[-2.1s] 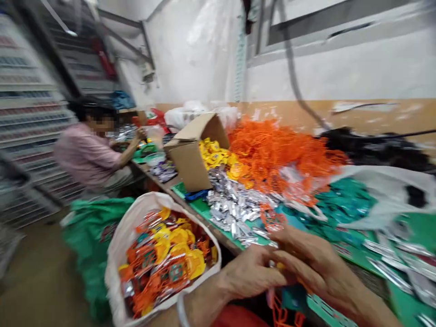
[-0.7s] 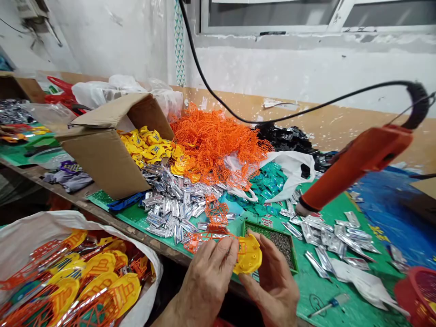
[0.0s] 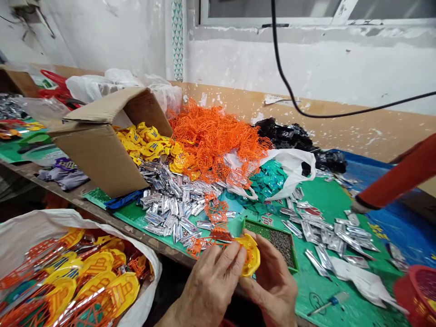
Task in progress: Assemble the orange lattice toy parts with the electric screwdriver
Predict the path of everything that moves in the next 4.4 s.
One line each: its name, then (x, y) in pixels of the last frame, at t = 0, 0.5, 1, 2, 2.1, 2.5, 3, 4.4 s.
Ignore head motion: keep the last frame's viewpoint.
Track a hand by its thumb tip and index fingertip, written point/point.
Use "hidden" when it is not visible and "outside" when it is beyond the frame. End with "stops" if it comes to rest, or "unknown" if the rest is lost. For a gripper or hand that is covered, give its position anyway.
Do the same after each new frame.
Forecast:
orange lattice toy body with yellow nose: (230, 252) (230, 253) (219, 278) (213, 296) (212, 294) (212, 287) (220, 281) (222, 285)
orange electric screwdriver: (405, 177) (405, 177) (405, 177) (405, 177) (405, 177) (405, 177) hidden (300, 192)
left hand: (236, 273)/(245, 249) (237, 275)/(248, 253) (233, 267)/(237, 284) (229, 268)/(234, 276) (227, 266)/(232, 276) (224, 261)/(228, 263) (230, 255)/(232, 263) (230, 256)/(231, 260)
right hand: (240, 275)/(257, 240) (239, 279)/(255, 242) (236, 255)/(232, 233) (267, 247)/(267, 230) (301, 228)/(311, 212) (311, 166)/(339, 152) unknown

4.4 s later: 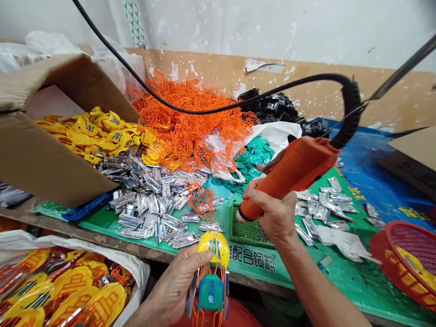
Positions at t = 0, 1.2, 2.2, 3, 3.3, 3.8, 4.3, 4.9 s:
orange electric screwdriver: (290, 177) (283, 181) (318, 197) (317, 196) (323, 202) (369, 208) (301, 186) (292, 186)
left hand: (217, 251)/(220, 253) (220, 250)/(223, 253) (224, 250)/(229, 253) (226, 253)/(229, 256) (226, 254)/(231, 258) (217, 252)/(221, 260) (219, 246)/(220, 252) (218, 246)/(220, 250)
right hand: (247, 189)/(252, 191) (241, 194)/(247, 193) (253, 212)/(269, 173) (243, 216)/(251, 203) (241, 222)/(253, 195) (260, 214)/(275, 184) (250, 196)/(256, 197) (247, 196)/(252, 198)

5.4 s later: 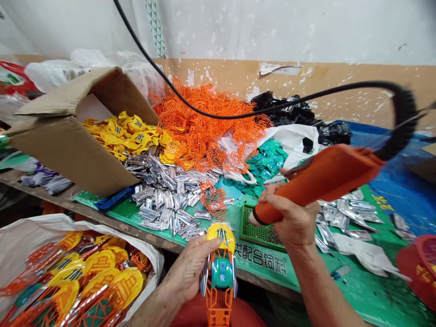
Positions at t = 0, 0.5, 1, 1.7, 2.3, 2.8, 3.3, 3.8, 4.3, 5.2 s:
orange lattice toy body with yellow nose: (221, 272) (223, 272) (222, 271) (221, 275) (222, 273) (221, 276) (224, 281) (229, 281) (231, 278) (227, 277)
orange electric screwdriver: (317, 182) (339, 203) (329, 200) (326, 211) (360, 205) (341, 181) (320, 183) (321, 184) (364, 201) (337, 205)
left hand: (228, 239)/(229, 246) (229, 237)/(229, 244) (228, 235)/(230, 241) (231, 240)/(233, 247) (229, 237)/(232, 243) (232, 244)/(235, 252) (236, 248)/(239, 256) (229, 248)/(237, 258) (232, 242)/(238, 245) (229, 242)/(233, 249)
right hand: (268, 193)/(277, 185) (278, 217)/(295, 186) (266, 218)/(281, 191) (254, 224)/(270, 191) (277, 220)/(294, 185) (287, 188)/(299, 183) (276, 190)/(282, 191) (276, 191)/(283, 189) (303, 209)/(319, 174) (263, 223)/(281, 185)

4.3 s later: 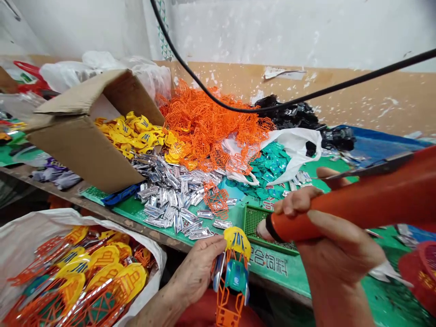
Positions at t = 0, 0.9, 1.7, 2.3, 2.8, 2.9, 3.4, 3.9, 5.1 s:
orange lattice toy body with yellow nose: (233, 275) (229, 274) (227, 282) (222, 284) (218, 273) (207, 268) (191, 267) (172, 278) (145, 286)
orange electric screwdriver: (364, 202) (345, 206) (332, 219) (364, 194) (351, 177) stops
left hand: (235, 241)/(241, 244) (232, 240)/(235, 248) (230, 245)/(236, 251) (227, 245)/(226, 250) (220, 236)/(224, 242) (215, 241)/(219, 246) (180, 230)/(213, 244) (167, 247)/(196, 254) (126, 263)/(168, 261)
right hand: (306, 209)/(321, 176) (267, 221)/(285, 185) (257, 232)/(274, 198) (307, 209)/(329, 174) unknown

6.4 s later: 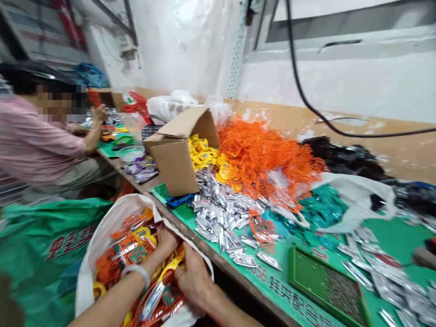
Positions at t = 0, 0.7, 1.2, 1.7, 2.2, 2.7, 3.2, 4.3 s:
orange lattice toy body with yellow nose: (160, 292) (175, 281) hidden hidden hidden hidden hidden hidden
orange lattice frame: (263, 230) (262, 229) (255, 221) (246, 222) (253, 224) (256, 212) (268, 255) (261, 252)
teal plastic canopy piece: hidden hidden hidden hidden hidden (309, 234) (288, 243) (275, 254)
right hand: (180, 267)/(178, 241) (274, 225)/(275, 227) (267, 224)/(269, 218) (255, 240)/(257, 220) (271, 227)/(271, 227) (303, 235)/(306, 231) (288, 248)/(280, 227) (271, 259)/(273, 243)

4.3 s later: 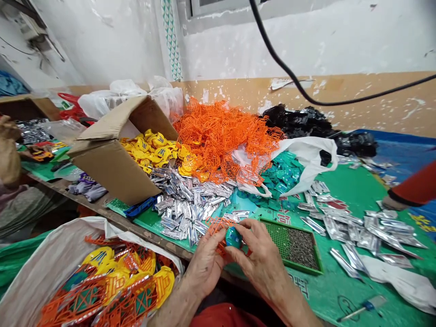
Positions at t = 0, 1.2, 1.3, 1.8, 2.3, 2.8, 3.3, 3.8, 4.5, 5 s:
orange electric screwdriver: (416, 189) (416, 189) (416, 189) (402, 162) (394, 147) (388, 146) (332, 184) (328, 184) (324, 187) (383, 196)
orange lattice frame: (223, 238) (220, 244) (228, 250) (238, 260) (240, 259) (243, 256) (248, 257) stops
teal plastic canopy piece: (233, 237) (227, 244) (230, 245) (240, 256) (242, 255) (244, 250) (249, 251) stops
left hand: (228, 229)/(228, 224) (235, 245)/(233, 233) (235, 245)/(231, 233) (245, 257)/(240, 242) (248, 257)/(246, 243) (251, 254)/(250, 244) (255, 255)/(254, 245) (255, 254)/(254, 245) (255, 253)/(254, 246) (256, 257)/(257, 243)
right hand: (232, 243)/(231, 227) (226, 257)/(225, 241) (237, 261)/(236, 239) unknown

